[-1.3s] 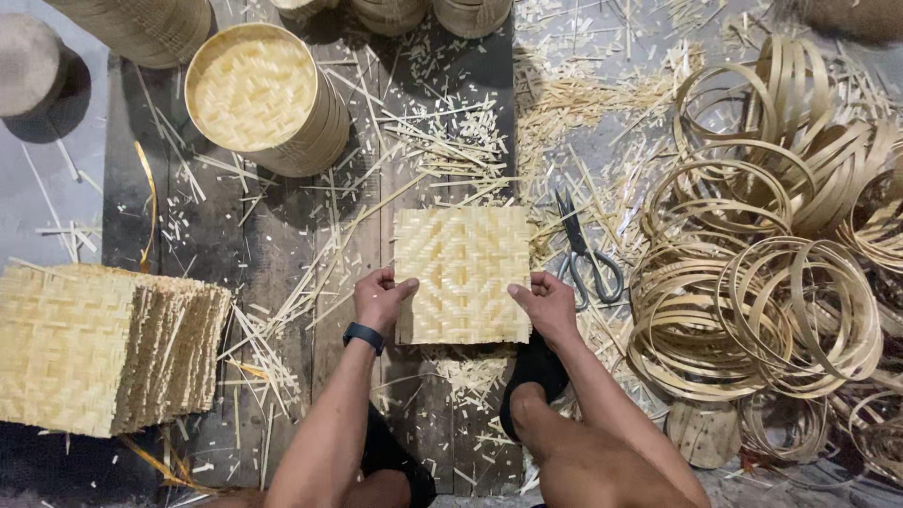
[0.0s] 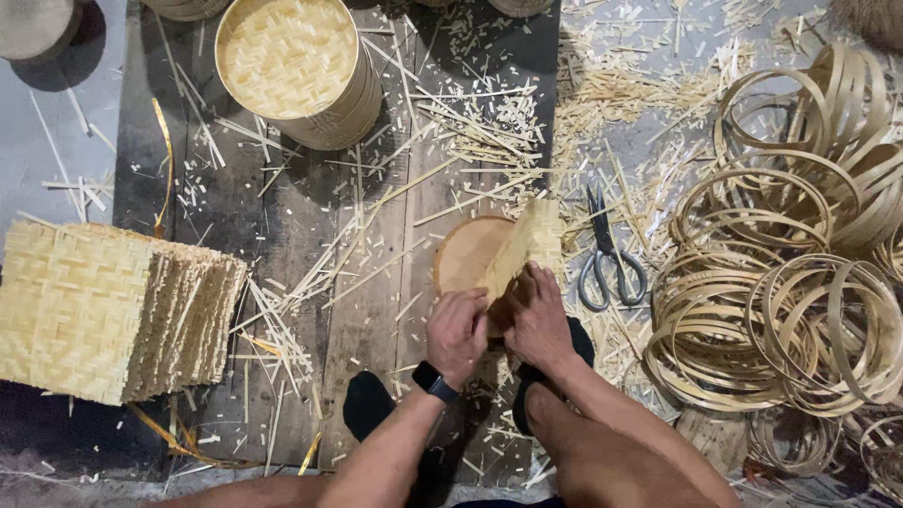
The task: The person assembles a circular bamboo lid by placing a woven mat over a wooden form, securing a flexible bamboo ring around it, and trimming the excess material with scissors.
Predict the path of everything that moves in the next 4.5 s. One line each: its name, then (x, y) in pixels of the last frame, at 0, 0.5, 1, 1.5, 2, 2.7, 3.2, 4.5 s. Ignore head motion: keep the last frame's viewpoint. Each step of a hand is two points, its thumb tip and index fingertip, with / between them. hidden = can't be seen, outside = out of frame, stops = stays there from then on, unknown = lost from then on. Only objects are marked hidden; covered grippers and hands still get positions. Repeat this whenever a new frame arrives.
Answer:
square woven bamboo mat: (522, 254) (485, 266) (483, 264) (475, 265) (469, 256) (491, 327) stops
thin curved bamboo ring strip: hidden hidden hidden hidden hidden (577, 475) outside (483, 459)
left hand: (479, 307)/(479, 302) (439, 273)/(420, 265) (435, 271)/(404, 254) (476, 325)/(474, 321) (465, 317)/(467, 320) (562, 294)/(576, 292) (517, 365)/(529, 432) (425, 286)/(424, 320)
right hand: (506, 316)/(505, 282) (538, 272)/(551, 267) (535, 271)/(544, 268) (532, 272)/(546, 269) (816, 333)/(872, 334) outside/(680, 465) (534, 467)/(518, 450) (599, 308)/(611, 357)

